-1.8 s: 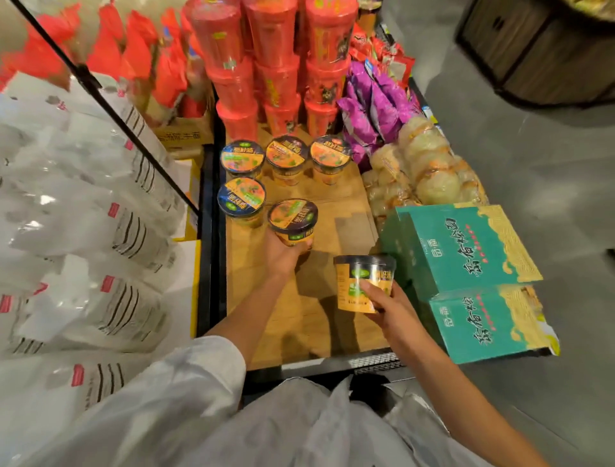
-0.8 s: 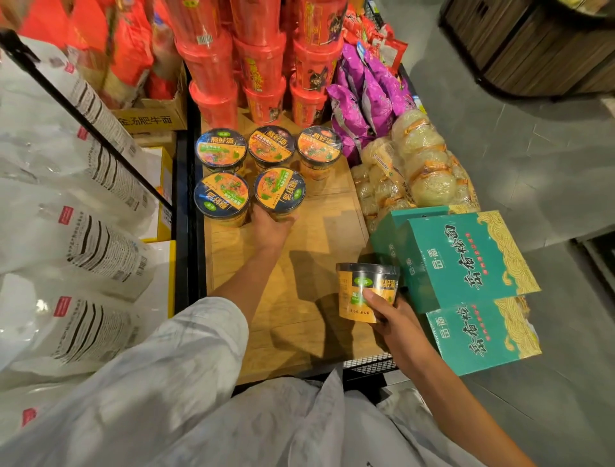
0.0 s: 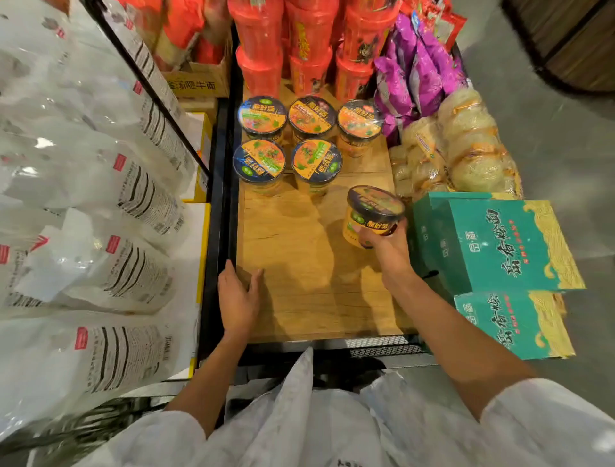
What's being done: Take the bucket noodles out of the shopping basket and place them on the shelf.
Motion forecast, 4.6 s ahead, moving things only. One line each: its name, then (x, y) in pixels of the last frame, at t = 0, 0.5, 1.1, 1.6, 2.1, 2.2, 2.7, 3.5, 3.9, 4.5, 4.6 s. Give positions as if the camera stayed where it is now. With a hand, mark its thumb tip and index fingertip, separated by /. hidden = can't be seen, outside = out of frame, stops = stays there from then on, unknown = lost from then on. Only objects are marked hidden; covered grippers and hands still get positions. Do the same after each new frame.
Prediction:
yellow noodle cup with dark lid: (372, 217) (367, 176) (369, 161) stops
left hand: (260, 268)/(225, 260) (258, 267)/(234, 263) (258, 267)/(235, 264) (259, 268)/(238, 264) (250, 349)/(220, 332) (243, 393)/(212, 377) outside outside outside outside outside
right hand: (352, 230)/(383, 210) (346, 195)/(388, 177) (347, 184)/(381, 168) (352, 225)/(366, 211) (323, 325)/(318, 293) (315, 353)/(307, 318) outside outside outside outside outside

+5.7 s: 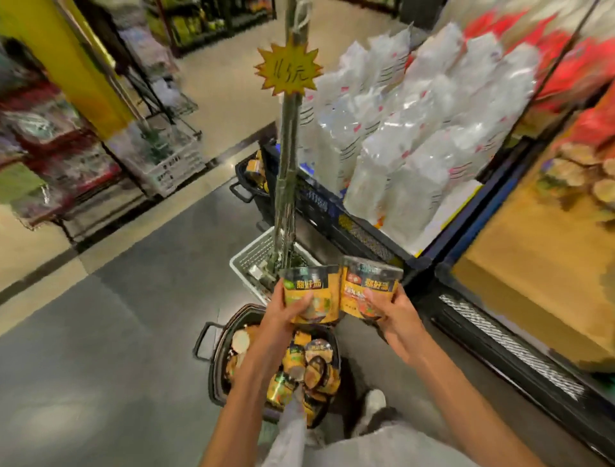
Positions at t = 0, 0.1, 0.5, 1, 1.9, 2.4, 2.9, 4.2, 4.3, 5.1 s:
yellow noodle cup with green logo: (311, 294) (341, 293) (492, 310) (576, 300) (539, 205) (543, 197) stops
yellow noodle cup with red logo: (369, 289) (400, 294) (567, 333) outside outside outside (609, 260) (593, 223) stops
left hand: (315, 299)/(305, 282) (346, 301)/(334, 286) (507, 320)/(480, 297) (596, 307)/(566, 290) (549, 226)/(526, 198) (550, 218)/(531, 191) (514, 249)/(485, 223) (506, 251)/(480, 229) (508, 250)/(483, 230) (393, 366)/(367, 357)
right hand: (364, 296)/(370, 280) (394, 298)/(400, 283) (567, 334)/(561, 316) outside outside outside (585, 255)/(614, 264) (570, 256)/(583, 262) (566, 264)/(573, 265) (450, 330)/(438, 302)

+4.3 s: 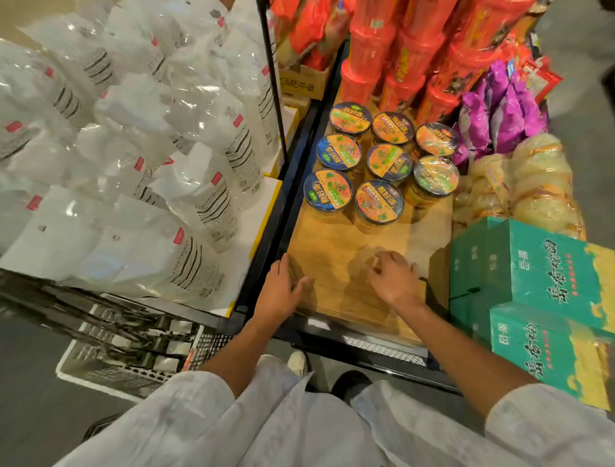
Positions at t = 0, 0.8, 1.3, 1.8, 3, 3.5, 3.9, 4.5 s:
yellow noodle cup with green logo: hidden (112, 463) (112, 463) (112, 463) (118, 466) outside outside outside
left hand: (309, 275)/(284, 254) outside outside outside outside outside outside outside
right hand: (367, 264)/(376, 255) (246, 459)/(233, 413) outside outside outside outside outside outside

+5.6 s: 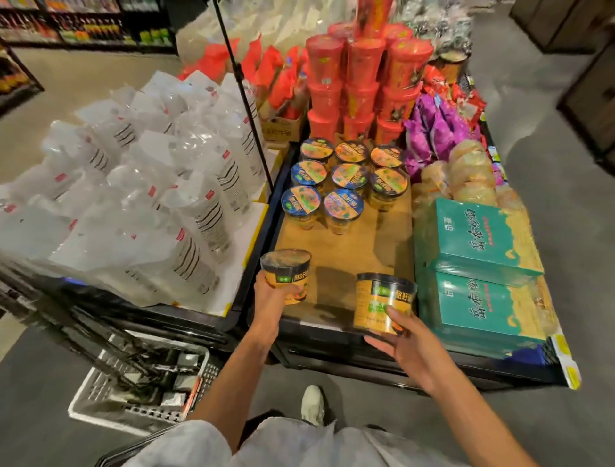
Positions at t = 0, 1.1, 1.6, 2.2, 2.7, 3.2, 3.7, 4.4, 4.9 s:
yellow noodle cup with green logo: (286, 274) (294, 237) stops
yellow noodle cup with green logo: (383, 303) (376, 280) (376, 243) (384, 215) stops
left hand: (305, 290)/(277, 267) (305, 261)/(282, 236) (294, 284)/(274, 274) (293, 284)/(274, 272) (294, 284)/(277, 273) (291, 294)/(276, 272) (246, 339)/(223, 322) outside outside
right hand: (386, 314)/(380, 301) (378, 290)/(381, 287) (361, 260)/(383, 246) (364, 235)/(399, 223) (364, 234)/(402, 223) (366, 275)/(377, 265) (304, 308)/(304, 284) outside outside

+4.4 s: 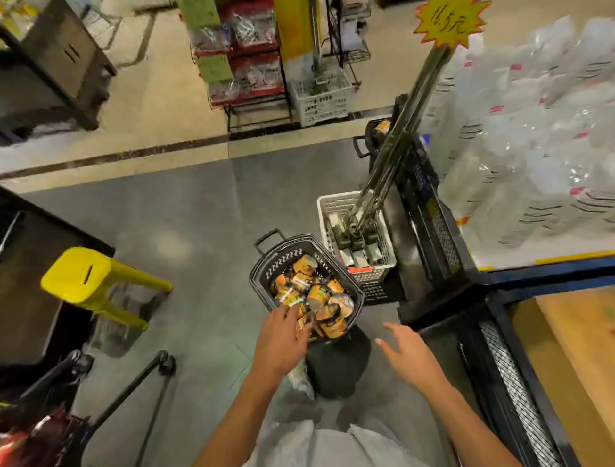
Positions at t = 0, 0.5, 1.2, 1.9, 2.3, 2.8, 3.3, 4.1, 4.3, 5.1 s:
yellow noodle cup with green logo: (293, 302) (293, 302) (295, 302) (289, 280) (305, 247) (359, 262) (483, 349) outside outside outside
yellow noodle cup with red logo: (331, 321) (331, 321) (328, 315) (338, 295) (360, 271) (418, 302) (539, 425) outside outside outside
left hand: (310, 320)/(299, 302) (271, 300)/(263, 291) (295, 311)/(285, 299) (292, 287)/(282, 285) (307, 253)/(304, 254) (356, 272)/(354, 261) (465, 351)/(468, 345) outside outside outside
right hand: (375, 339)/(384, 324) (319, 291)/(334, 286) (321, 324)/(325, 309) (325, 299)/(340, 294) (348, 270)/(360, 270) (400, 308)/(426, 301) (533, 418)/(562, 417) outside outside outside

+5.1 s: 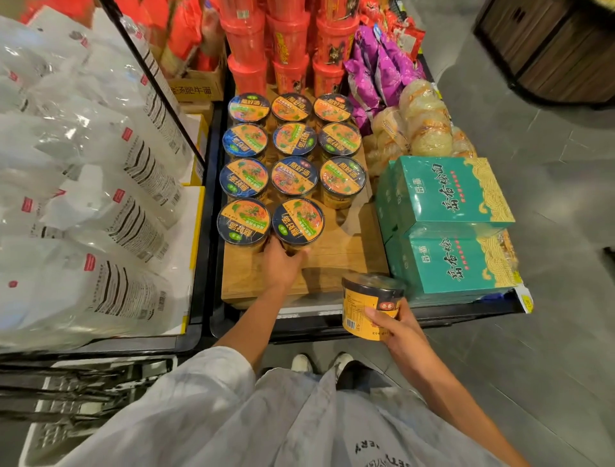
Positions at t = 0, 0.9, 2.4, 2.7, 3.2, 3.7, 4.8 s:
yellow noodle cup with red logo: (371, 305) (350, 242) (354, 226) (354, 226) hidden hidden hidden
left hand: (310, 250)/(283, 232) (270, 282)/(226, 267) (253, 367)/(224, 359) outside outside outside outside
right hand: (362, 313)/(371, 293) (331, 268)/(364, 237) (310, 334)/(305, 301) (290, 429)/(274, 386) outside outside outside

